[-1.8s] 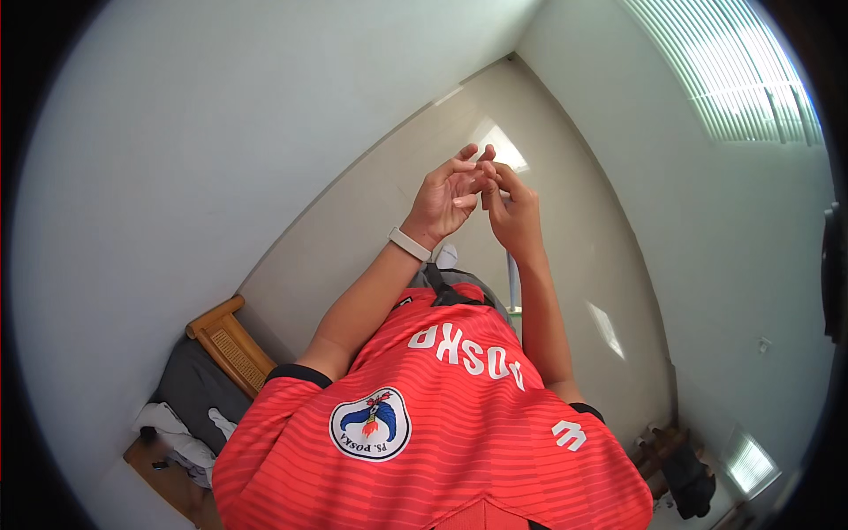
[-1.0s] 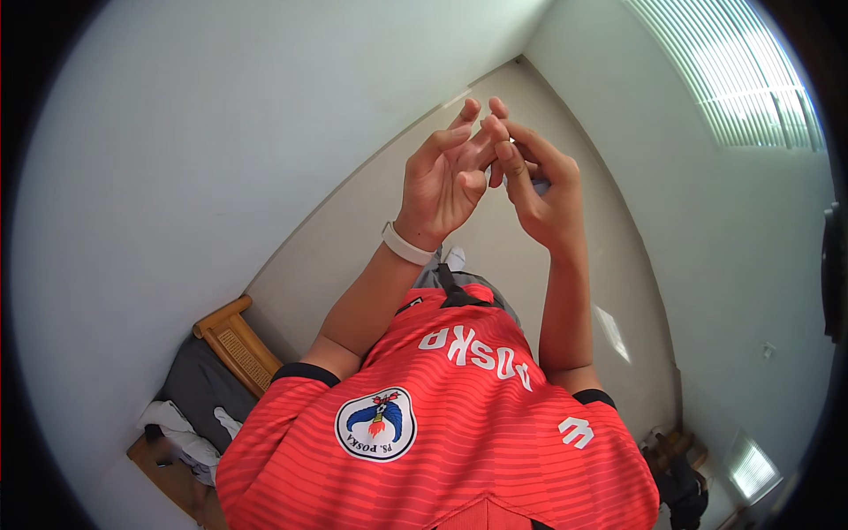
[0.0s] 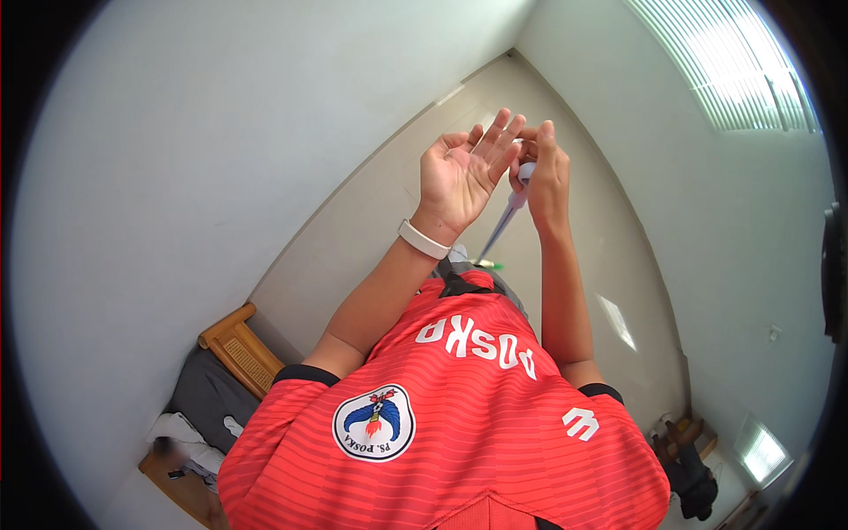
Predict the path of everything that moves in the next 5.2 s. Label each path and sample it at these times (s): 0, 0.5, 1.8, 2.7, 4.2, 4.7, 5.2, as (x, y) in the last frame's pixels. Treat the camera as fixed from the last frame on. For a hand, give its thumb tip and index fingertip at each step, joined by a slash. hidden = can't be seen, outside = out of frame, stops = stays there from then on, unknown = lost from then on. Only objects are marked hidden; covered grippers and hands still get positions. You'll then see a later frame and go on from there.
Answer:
green broom with pale blue handle: (505, 219) (498, 175) (494, 175) (519, 190) (527, 155) (476, 147) (522, 124)
left hand: (470, 134)/(481, 124) (424, 101)/(471, 95) (418, 130)/(460, 116) (417, 110)/(466, 99) (525, 181)/(519, 169) (484, 171)/(481, 157) (526, 160)/(527, 145)
right hand: (551, 124)/(507, 140) (521, 116)/(510, 136) (501, 120)/(487, 138) (507, 109)/(497, 140) (597, 151)/(577, 177) (498, 138)/(500, 160) (578, 140)/(566, 171)

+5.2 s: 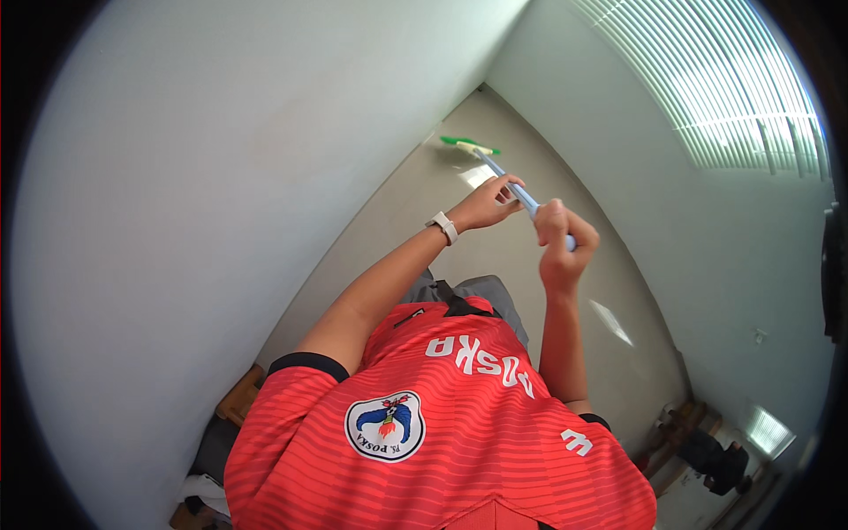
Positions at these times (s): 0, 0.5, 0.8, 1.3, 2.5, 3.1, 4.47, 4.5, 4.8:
green broom with pale blue handle: (505, 179) (504, 244) (533, 223) (531, 274) (484, 315) (480, 320) (489, 286) (496, 286) (476, 320)
left hand: (521, 204)/(520, 187) (521, 247)/(514, 238) (548, 219)/(540, 214) (548, 271)/(541, 263) (505, 300)/(493, 291) (491, 313)/(487, 303) (509, 271)/(501, 266) (512, 270)/(503, 266) (493, 301)/(479, 304)
right hand: (550, 203)/(543, 235) (530, 230)/(534, 249) (561, 254)/(565, 261) (618, 302)/(605, 312) (495, 398)/(497, 381) (455, 379)/(469, 379) (471, 375)/(484, 372) (478, 374)/(492, 370) (539, 326)/(538, 344)

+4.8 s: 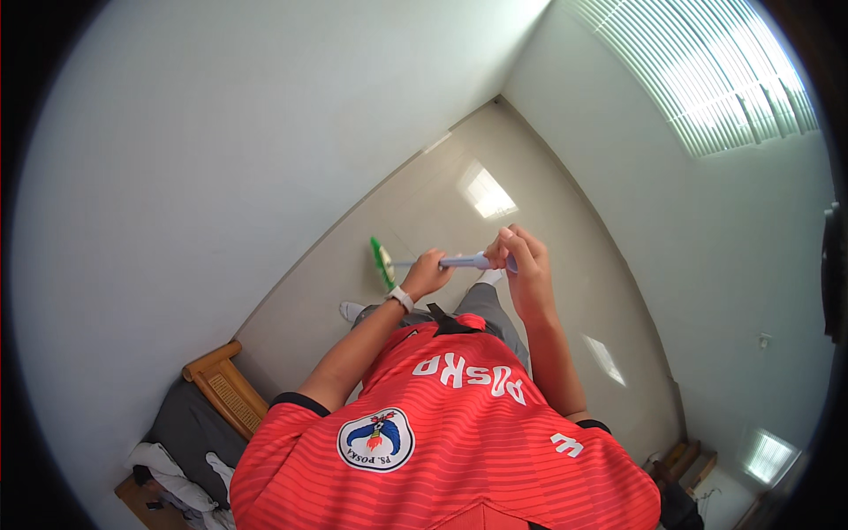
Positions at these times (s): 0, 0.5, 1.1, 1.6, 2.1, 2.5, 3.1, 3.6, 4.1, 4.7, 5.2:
green broom with pale blue handle: (437, 262) (490, 235) (419, 279) (454, 251) (407, 292) (410, 283) (391, 289) (398, 292) (377, 279) (406, 275) (362, 296)
left hand: (456, 263)/(442, 267) (506, 246)/(497, 249) (441, 284)/(432, 283) (477, 265)/(466, 266) (438, 291)/(422, 302) (438, 292)/(420, 296) (425, 291)/(408, 294) (423, 288)/(415, 289) (414, 277)/(404, 277) (436, 280)/(429, 281) (398, 286)/(387, 293)
right hand: (503, 232)/(503, 258) (453, 270)/(458, 281) (487, 238)/(480, 275) (399, 323)/(419, 326) (473, 270)/(474, 309) (378, 351)/(396, 359) (427, 326)/(444, 345) (368, 348)/(380, 352) (374, 310)/(402, 328) (359, 349)/(373, 353) (365, 316)/(387, 333)

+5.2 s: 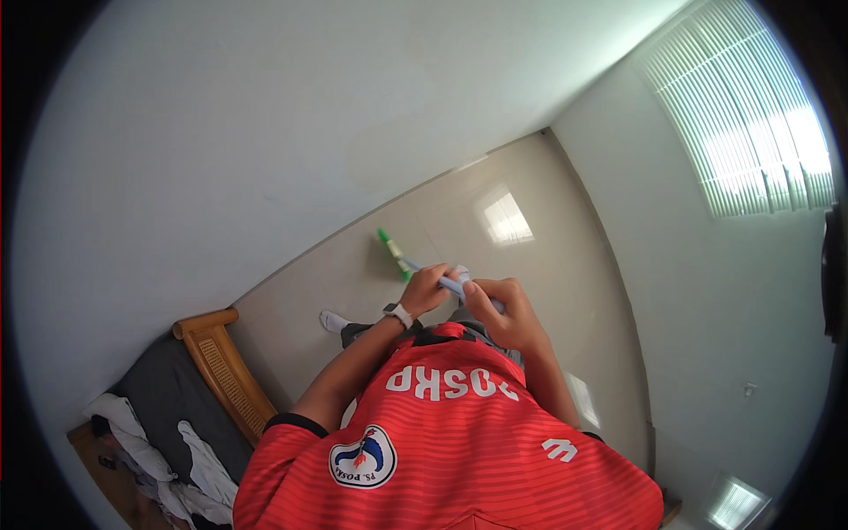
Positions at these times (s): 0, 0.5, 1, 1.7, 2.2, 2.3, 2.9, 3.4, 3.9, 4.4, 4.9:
green broom with pale blue handle: (436, 277) (438, 247) (395, 265) (435, 264) (362, 297) (369, 301) (440, 259) (361, 281) (422, 244) (319, 310) (354, 294)
left hand: (459, 278)/(444, 283) (459, 255)/(450, 259) (428, 269)/(412, 276) (460, 277)/(447, 277) (393, 302)/(383, 298) (398, 307)/(392, 301) (472, 269)/(459, 269) (382, 285)/(381, 283) (451, 258)/(447, 258) (355, 312)/(345, 307) (387, 307)/(380, 302)
right hand: (468, 290)/(478, 313) (395, 306)/(408, 309) (405, 273)/(420, 296) (363, 328)/(385, 331) (404, 287)/(406, 312) (394, 292)/(399, 315) (416, 306)/(441, 319) (379, 263)/(396, 281) (337, 285)/(353, 295) (327, 289)/(341, 316) (276, 355)/(290, 364)

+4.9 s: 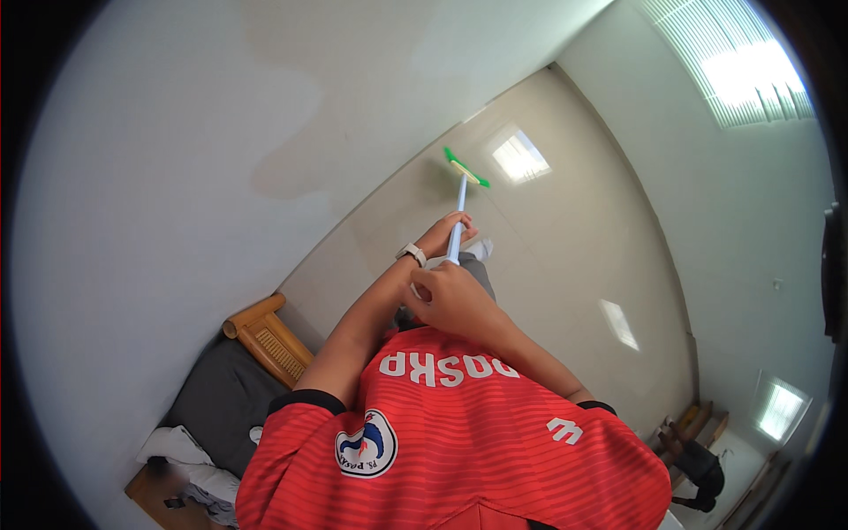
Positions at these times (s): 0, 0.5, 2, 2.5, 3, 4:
green broom with pale blue handle: (460, 217) (456, 259) (486, 287) (511, 290) (475, 323) (465, 342)
left hand: (477, 233)/(467, 230) (470, 265)/(459, 265) (495, 288)/(487, 286) (523, 283)/(507, 282) (484, 339)/(483, 338) (473, 332)/(467, 329)
right hand: (408, 290)/(423, 297) (521, 216)/(532, 249) (458, 362)/(472, 361) (559, 326)/(558, 343) (502, 345)/(510, 360) (504, 340)/(519, 358)

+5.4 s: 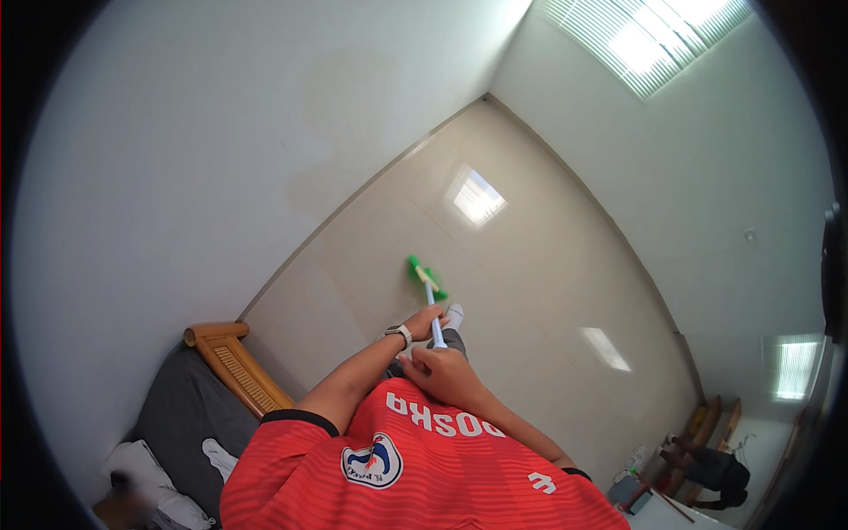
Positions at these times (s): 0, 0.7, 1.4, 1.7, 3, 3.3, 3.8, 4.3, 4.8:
green broom with pale blue handle: (435, 317) (393, 332) (483, 233) (489, 203) (473, 158) (473, 158) (472, 160) (461, 163) (451, 164)
thin white blind cord: hidden hidden hidden hidden hidden (724, 62) (727, 38) stops
left hand: (448, 324)/(441, 322) (416, 333)/(407, 335) (485, 242)/(476, 246) (490, 215)/(482, 217) (479, 152)/(472, 164) (477, 157)/(471, 168) (477, 157)/(471, 168) (466, 161)/(462, 170) (458, 159)/(452, 168)
right hand: (403, 363)/(421, 367) (427, 320)/(444, 337) (501, 259)/(503, 263) (507, 221)/(507, 228) (676, 66)/(683, 76) (679, 66)/(682, 71) (680, 69)/(676, 66) (680, 86)/(676, 83) (681, 86)/(675, 82)

